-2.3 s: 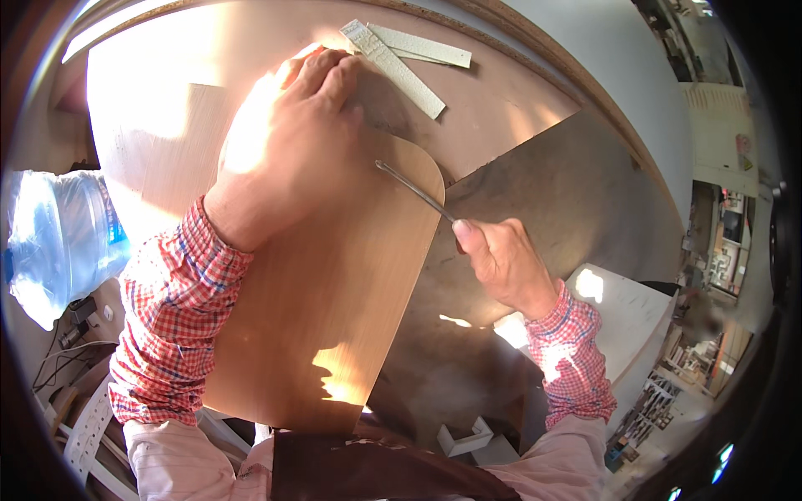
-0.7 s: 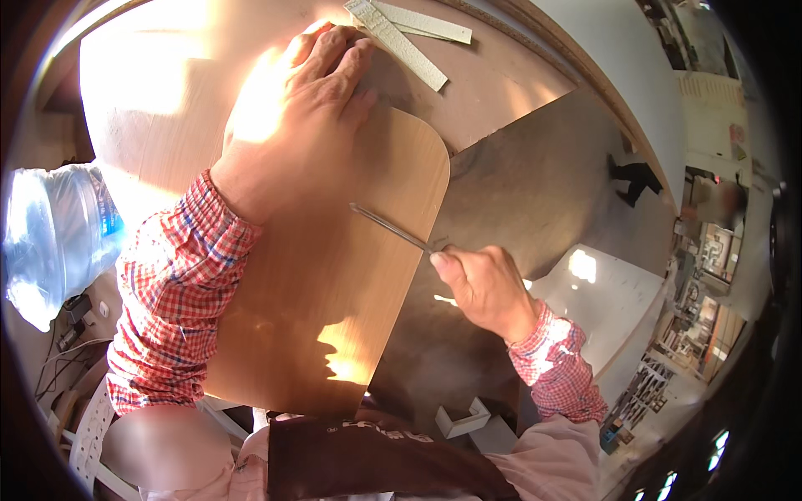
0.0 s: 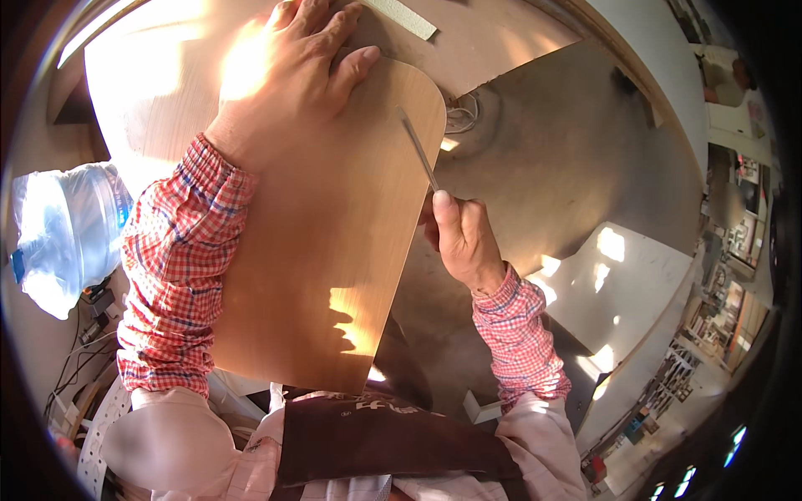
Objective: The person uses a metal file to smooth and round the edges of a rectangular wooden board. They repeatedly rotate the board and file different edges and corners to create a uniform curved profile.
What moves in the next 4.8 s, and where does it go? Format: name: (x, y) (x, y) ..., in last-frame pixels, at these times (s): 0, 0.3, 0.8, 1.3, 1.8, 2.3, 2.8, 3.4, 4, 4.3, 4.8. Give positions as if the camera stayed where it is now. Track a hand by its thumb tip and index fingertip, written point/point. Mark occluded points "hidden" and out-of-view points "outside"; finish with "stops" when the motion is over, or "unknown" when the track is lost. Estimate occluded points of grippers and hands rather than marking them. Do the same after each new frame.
wooden board with a rounded corner: (276, 194) (275, 194) (271, 197) (271, 200) (275, 200) (277, 201) (274, 202) (288, 211) (236, 207) (244, 204) (242, 214)
thin metal file with handle: (427, 169) (423, 171) (398, 242) (413, 220) (419, 169) (404, 217) (384, 295) (402, 252) (411, 171) (376, 132) (379, 186)
left hand: (369, 49)/outside (358, 50)/(342, 2) (356, 50)/(338, 1) (362, 46)/outside (357, 43)/(347, 4) (363, 45)/(355, 5) (358, 39)/(351, 1) (369, 55)/(365, 14) (254, 43)/(239, 5) (287, 55)/(264, 4) (306, 57)/(266, 8)
right hand: (429, 210)/(424, 242) (420, 218)/(412, 253) (401, 272)/(402, 290) (436, 219)/(446, 243) (438, 208)/(462, 239) (419, 252)/(449, 274) (407, 291)/(427, 304) (410, 278)/(422, 284) (385, 202)/(397, 232) (402, 152)/(398, 204) (388, 206)/(394, 232)

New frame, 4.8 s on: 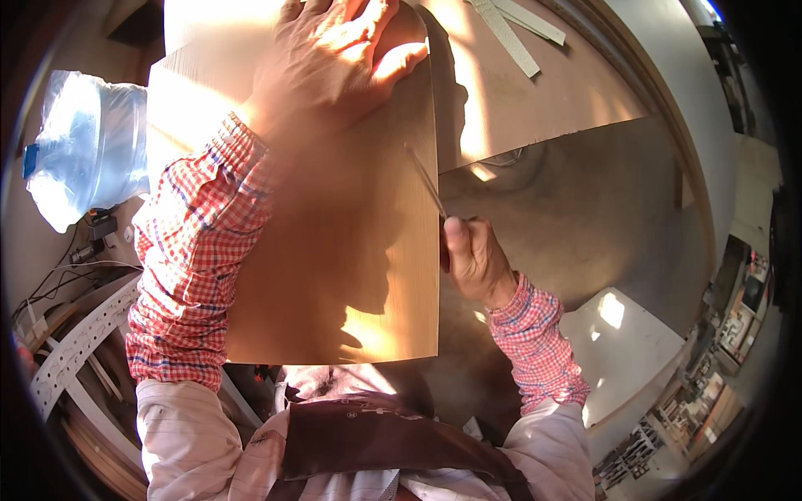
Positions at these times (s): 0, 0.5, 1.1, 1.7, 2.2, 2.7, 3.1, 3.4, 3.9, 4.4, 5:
wooden board with a rounded corner: (298, 182) (300, 192) (288, 195) (294, 194) (295, 202) (321, 193) (320, 191) (318, 197) (311, 200) (317, 198) (328, 192)
thin metal file with handle: (436, 198) (439, 218) (410, 198) (411, 190) (408, 254) (456, 228) (456, 227) (451, 239) (454, 206) (451, 197) (461, 185)
left hand: (415, 51)/outside (396, 36)/outside (374, 40)/outside (384, 38)/outside (376, 26)/outside (432, 55)/(430, 20) (451, 48)/(462, 23) (443, 45)/(445, 31) (435, 52)/(437, 36) (441, 41)/(448, 46) (469, 35)/(463, 20)
right hand: (444, 219)/(434, 246) (436, 254)/(442, 274) (412, 244)/(428, 269) (420, 235)/(453, 258) (431, 255)/(472, 268) (468, 250)/(486, 269) (470, 228)/(448, 258) (453, 257)/(433, 287) (450, 230)/(438, 274) (466, 234)/(496, 258) (483, 219)/(509, 243)

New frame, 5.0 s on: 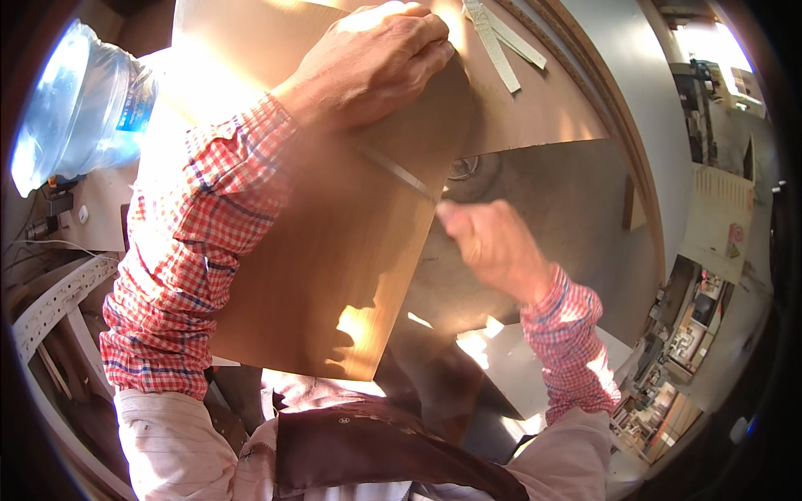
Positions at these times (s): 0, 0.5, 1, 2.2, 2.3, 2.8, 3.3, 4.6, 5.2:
wooden board with a rounded corner: (294, 182) (290, 174) (324, 169) (320, 172) (319, 177) (308, 185) (297, 182) (240, 116) (238, 120)
thin metal file with handle: (417, 185) (405, 203) (417, 211) (457, 138) (459, 122) (416, 280) (429, 185) (377, 168) (375, 189)
left hand: (445, 51)/(441, 36) (444, 15)/(439, 12) (478, 48)/(473, 43) (466, 26)/(468, 25) (469, 27)/(470, 20) (460, 58)/(449, 33) (427, 50)/outside (352, 11)/outside (349, 9)/outside
right hand: (436, 216)/(459, 242) (441, 205)/(459, 235) (447, 228)/(457, 248) (484, 185)/(484, 187) (478, 172)/(483, 189) (383, 311)/(370, 314) (445, 214)/(425, 245) (387, 204)/(396, 243) (384, 216)/(393, 255)

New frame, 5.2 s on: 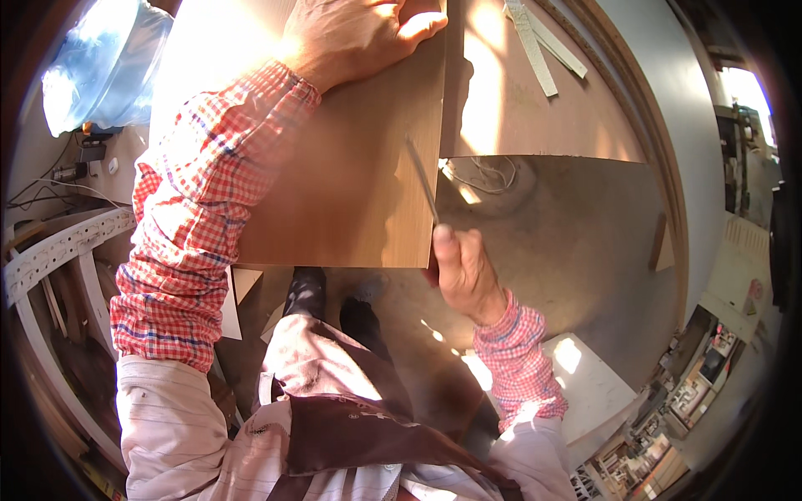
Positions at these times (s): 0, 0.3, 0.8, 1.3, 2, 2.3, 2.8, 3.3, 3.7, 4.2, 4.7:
wooden board with a rounded corner: (305, 106) (314, 106) (285, 122) (288, 126) (307, 111) (308, 110) (315, 107) (319, 115) stops
thin metal file with handle: (429, 200) (394, 306) (503, 206) (435, 179) (435, 189) (415, 232) (401, 261) (439, 204) (432, 188) (449, 154) (447, 132)
left hand: (432, 18)/outside (434, 20)/outside (212, 298)/(238, 214) (337, 229)/(353, 183) (347, 200)/(372, 179) (350, 195)/(387, 176) (332, 217)/(366, 176) (345, 211)/(375, 181) (343, 207)/(361, 179) (338, 212)/(351, 183) (342, 218)/(357, 185)
right hand: (436, 228)/(434, 266) (405, 315)/(405, 325) (502, 237)/(460, 262) (444, 205)/(429, 247) (434, 230)/(423, 244) (426, 249)/(450, 255) (421, 262)/(451, 269) (446, 229)/(458, 249) (451, 193)/(459, 236) (449, 184)/(458, 232) (457, 171)/(474, 221)

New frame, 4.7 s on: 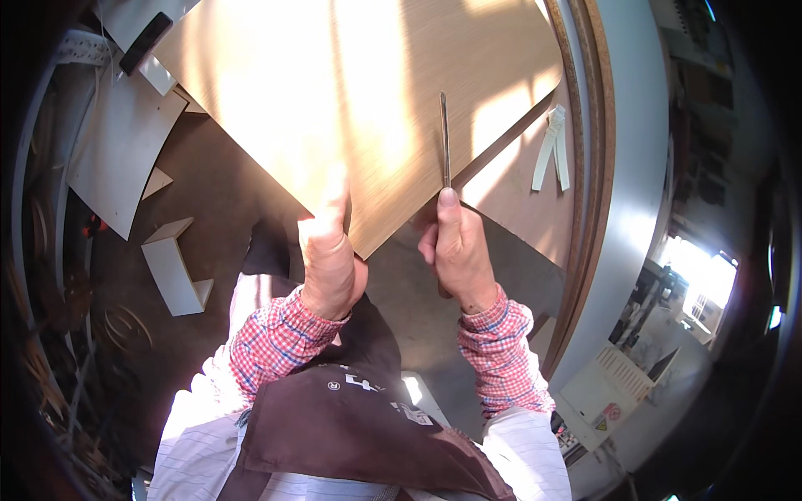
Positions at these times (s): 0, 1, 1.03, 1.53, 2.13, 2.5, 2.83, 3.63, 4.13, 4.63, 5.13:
wooden board with a rounded corner: (357, 75) (369, 83) (368, 82) (368, 91) (372, 90) (372, 89) (368, 88) (360, 73) (362, 70) (360, 92) (321, 122)
thin metal file with handle: (446, 163) (370, 232) (370, 232) (353, 241) (362, 235) (369, 229) (404, 197) (436, 174) (364, 233) (440, 167) (384, 232)
left hand: (324, 177)/(346, 155) (323, 183)/(353, 166) (324, 184)/(353, 167) (325, 189)/(356, 159) (324, 181)/(382, 167) (325, 181)/(373, 166) (337, 182)/(372, 164) (333, 176)/(372, 159) (327, 179)/(364, 159) (303, 200)/(333, 175) (215, 267)/(240, 240)
right hand: (439, 197)/(419, 241) (385, 243)/(383, 273) (378, 250)/(377, 279) (355, 261)/(362, 278) (370, 262)/(360, 301) (379, 252)/(373, 297) (394, 236)/(384, 278) (435, 209)/(419, 254) (392, 246)/(386, 272) (438, 208)/(415, 248) (413, 253)/(407, 274)

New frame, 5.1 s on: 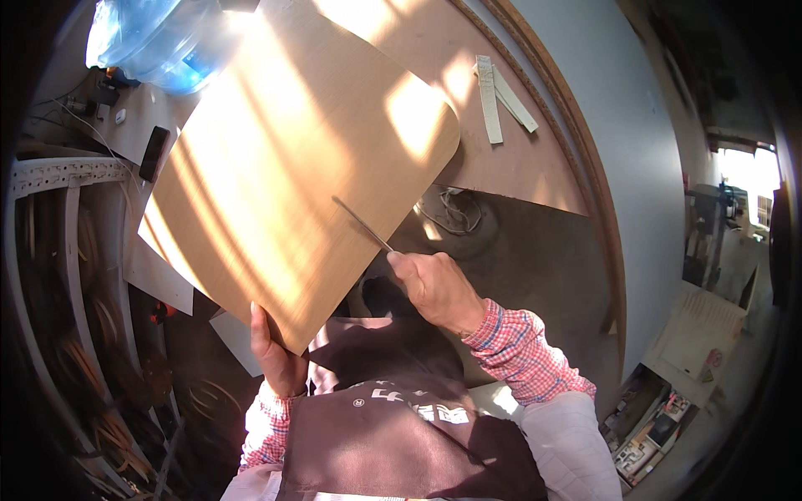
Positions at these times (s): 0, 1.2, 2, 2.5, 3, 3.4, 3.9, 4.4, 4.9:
wooden board with a rounded corner: (298, 169) (267, 195) (255, 186) (257, 181) (261, 154) (331, 131) (325, 135) (282, 136) (310, 101)
thin metal file with handle: (375, 237) (443, 198) (406, 253) (377, 244) (330, 276) (376, 271) (401, 223) (412, 230) (481, 247)
left hand: (249, 304)/(270, 281) (195, 332)/(193, 314) (139, 265)/(143, 257) (121, 197)/(131, 185) (368, 201)/(391, 118) (397, 238)/(430, 157) (427, 197)/(444, 173) (426, 132)/(430, 68) outside
right hand: (401, 246)/(415, 270) (415, 216)/(414, 222) (375, 272)/(374, 276) (343, 271)/(341, 275) (294, 288)/(288, 291) (350, 277)/(326, 281) (390, 241)/(389, 237) (374, 235)/(367, 236) (390, 242)/(396, 231)

